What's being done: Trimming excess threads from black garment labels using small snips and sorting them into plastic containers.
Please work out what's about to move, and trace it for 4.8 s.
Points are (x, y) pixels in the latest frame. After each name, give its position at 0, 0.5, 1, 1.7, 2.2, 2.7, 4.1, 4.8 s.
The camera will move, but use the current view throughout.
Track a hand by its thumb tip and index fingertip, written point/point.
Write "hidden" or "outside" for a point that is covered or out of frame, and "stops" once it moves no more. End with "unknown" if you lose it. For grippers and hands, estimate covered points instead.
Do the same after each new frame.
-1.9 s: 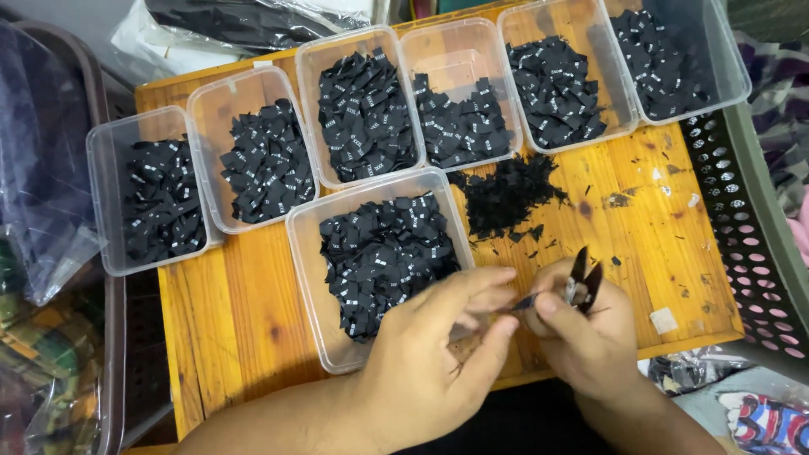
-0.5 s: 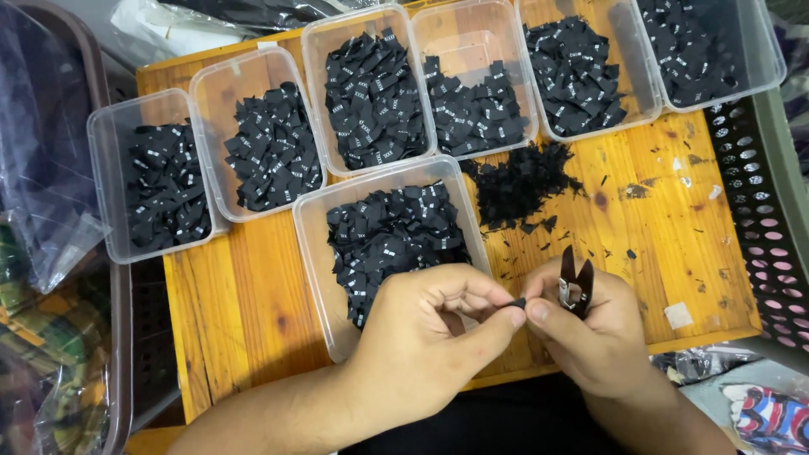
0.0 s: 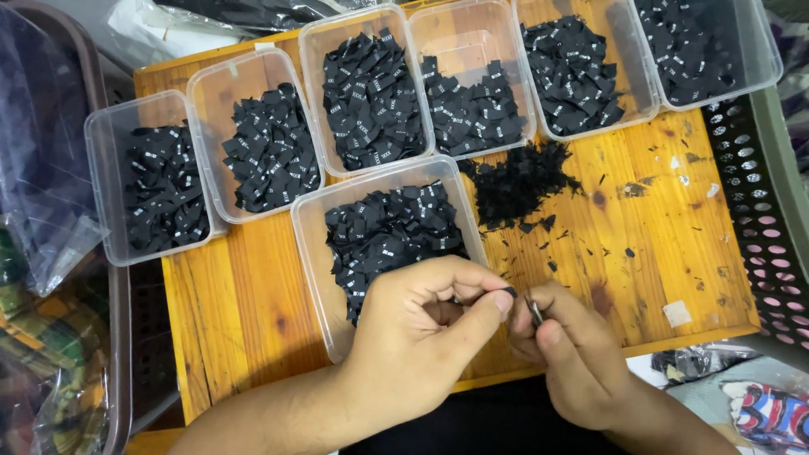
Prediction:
small black thread snips: (535, 312) (520, 302) (518, 300) (517, 301) (521, 304) (559, 277) (558, 270) (578, 254)
left hand: (506, 297)/(513, 299) (506, 297)/(509, 291) (505, 298)/(507, 294) (507, 299)/(507, 302) (510, 303)/(512, 302) (519, 305)/(528, 289) (348, 148)/(352, 140) (405, 263)/(388, 265)
right hand: (546, 328)/(519, 338) (533, 324)/(508, 326) (528, 322)/(507, 322) (526, 322)/(507, 325) (531, 327)/(513, 328) (568, 309)/(527, 290) (510, 276)/(500, 234) (528, 259)/(521, 228)

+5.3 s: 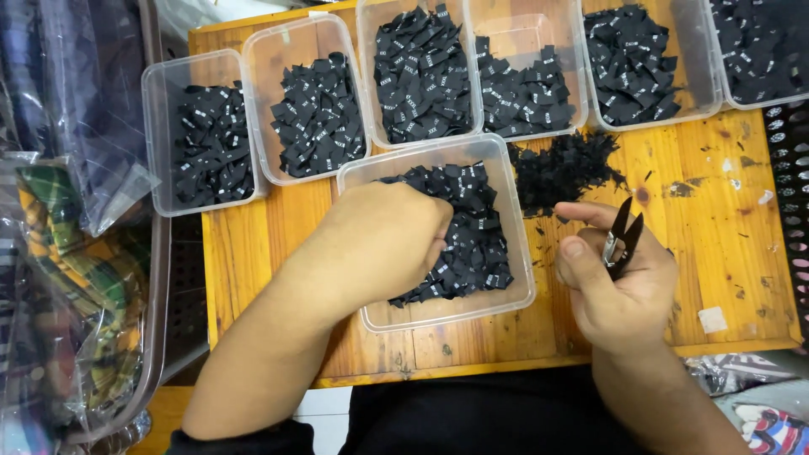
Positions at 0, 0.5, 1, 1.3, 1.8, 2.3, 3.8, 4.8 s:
small black thread snips: (621, 243) (580, 264) (602, 233) (614, 155) (597, 114) (612, 139) (569, 180) (592, 251)
black garment label: hidden (521, 257) (543, 223) (558, 142) hidden hidden hidden hidden
left hand: (431, 235)/(425, 242) (519, 245)/(504, 257) (471, 206)/(489, 209) (433, 215)/(449, 222) (399, 234)/(432, 242) (412, 231)/(441, 236) (410, 228)/(455, 218) (543, 275)/(536, 240)
right hand: (568, 242)/(560, 214) (531, 266)/(533, 263) (553, 239)/(553, 239) (568, 152)/(574, 187) (565, 118)/(585, 69) (577, 135)/(584, 89) (534, 180)/(530, 175) (538, 260)/(542, 259)

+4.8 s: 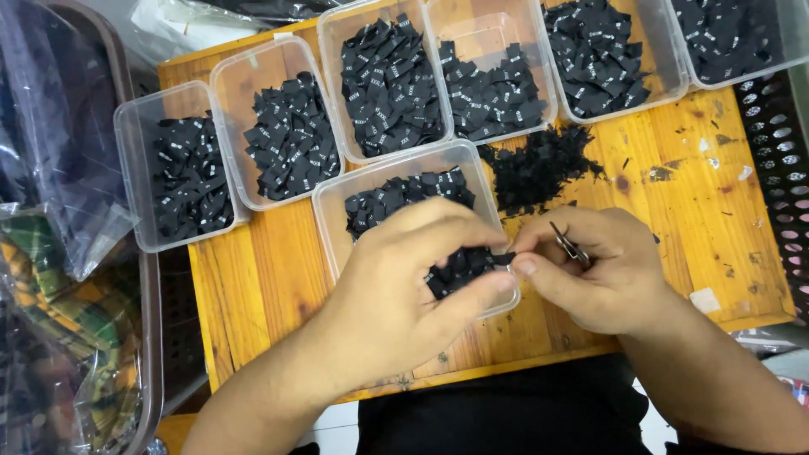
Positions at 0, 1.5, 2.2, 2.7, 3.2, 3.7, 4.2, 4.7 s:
small black thread snips: (570, 246) (561, 253) (581, 261) (578, 271) (594, 268) (589, 258) stops
black garment label: (503, 259) (516, 265) (516, 266) (515, 272) (519, 268) (525, 257) stops
left hand: (515, 280)/(507, 245) (511, 279)/(520, 246) (516, 283)/(503, 280) (512, 282)/(507, 265) (516, 279)/(519, 254) (512, 272)/(527, 242) (508, 267)/(525, 248) (519, 276)/(516, 221)
right hand: (518, 260)/(522, 259) (528, 269)/(524, 266) (534, 274)/(527, 268) (531, 282)/(525, 271) (538, 273)/(534, 261) (532, 259)/(534, 251) (523, 266)/(524, 244) (526, 266)/(530, 257)

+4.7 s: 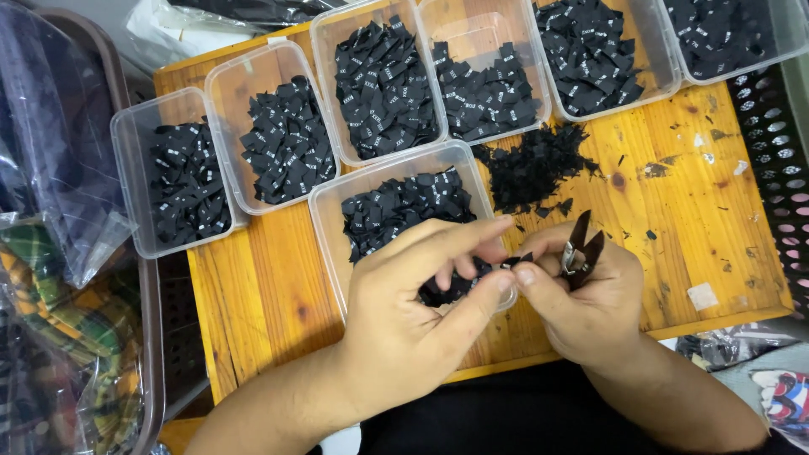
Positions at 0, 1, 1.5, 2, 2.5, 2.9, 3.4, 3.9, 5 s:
small black thread snips: (580, 253) (578, 254) (579, 245) (576, 251) (578, 252) (577, 253) (579, 255) (577, 253) (564, 248)
black garment label: (517, 262) (511, 262) (519, 258) (511, 261) (509, 263) (506, 263) (504, 265) (500, 267) (514, 268)
left hand: (511, 277)/(507, 223) (500, 270)/(489, 226) (511, 282)/(495, 227) (499, 266)/(488, 223) (502, 267)/(492, 243) (495, 267)/(486, 248) (493, 267)/(482, 248) (492, 271)/(485, 251) (505, 274)/(499, 250)

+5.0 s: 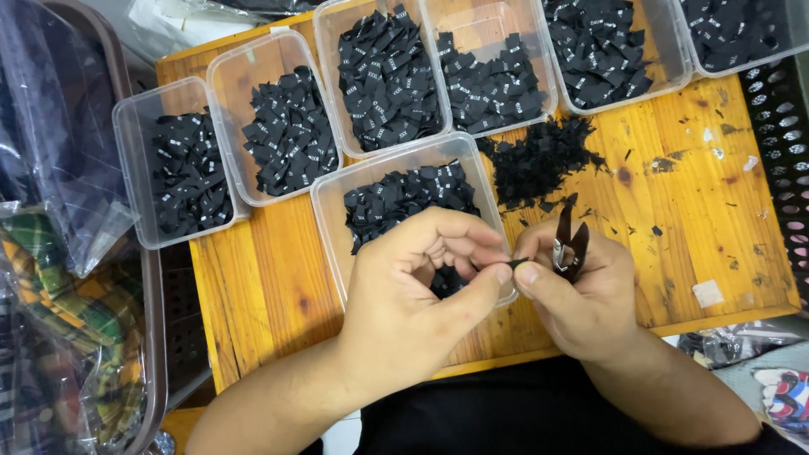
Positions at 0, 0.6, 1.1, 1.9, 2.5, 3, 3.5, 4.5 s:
small black thread snips: (569, 243) (568, 233) (563, 236) (579, 251) (584, 260) (583, 258) (589, 257) (569, 299)
black garment label: (517, 263) (519, 257) (512, 258) (515, 262) (514, 264) (514, 265) (513, 264) (537, 266)
left hand: (509, 268)/(502, 244) (506, 267)/(507, 248) (503, 263)/(502, 252) (508, 270)/(489, 237) (513, 274)/(495, 250) (510, 271)/(493, 247) (527, 290)/(517, 236) (529, 273)/(530, 270)
right hand: (521, 269)/(521, 264) (526, 259)/(525, 260) (520, 259)/(518, 263) (530, 276)/(525, 259) (528, 270)/(527, 262) (529, 268)/(528, 261) (532, 267)/(535, 260) (587, 312)/(548, 330)

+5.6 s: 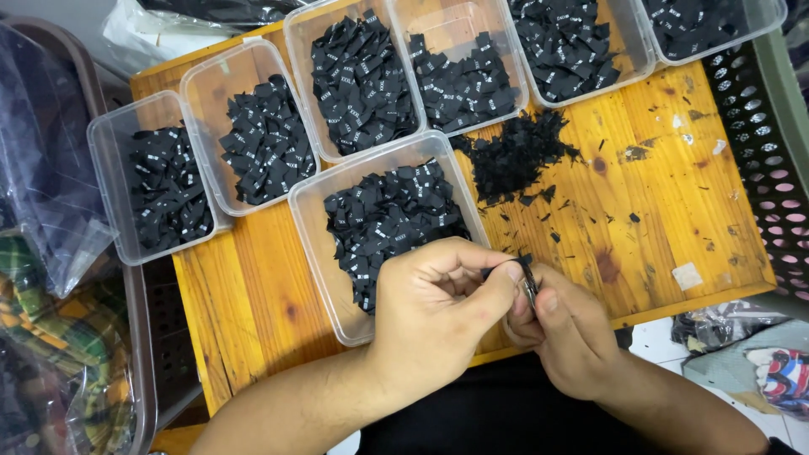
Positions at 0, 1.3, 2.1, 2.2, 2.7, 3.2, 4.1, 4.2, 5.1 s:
small black thread snips: (530, 286) (526, 274) (535, 287) (539, 284) (570, 246) (561, 236) (649, 65) (643, 75) (622, 136)
black garment label: (521, 262) (519, 259) (522, 260) (523, 260) (507, 255) (499, 258) hidden hidden hidden
left hand: (518, 269)/(515, 273) (519, 265)/(518, 271) (523, 269)/(525, 275) (525, 268)/(527, 279) (503, 268)/(521, 256) (498, 271)/(506, 216) (370, 199)/(382, 202) (372, 222)/(384, 223) (402, 233)/(405, 239)
right hand: (544, 295)/(526, 325) (540, 295)/(526, 322) (552, 296)/(529, 324) (555, 294)/(530, 320) (525, 265)/(520, 257) (515, 254)/(515, 255) (613, 64)/(620, 29) (606, 73)/(614, 36) (577, 133)/(571, 123)

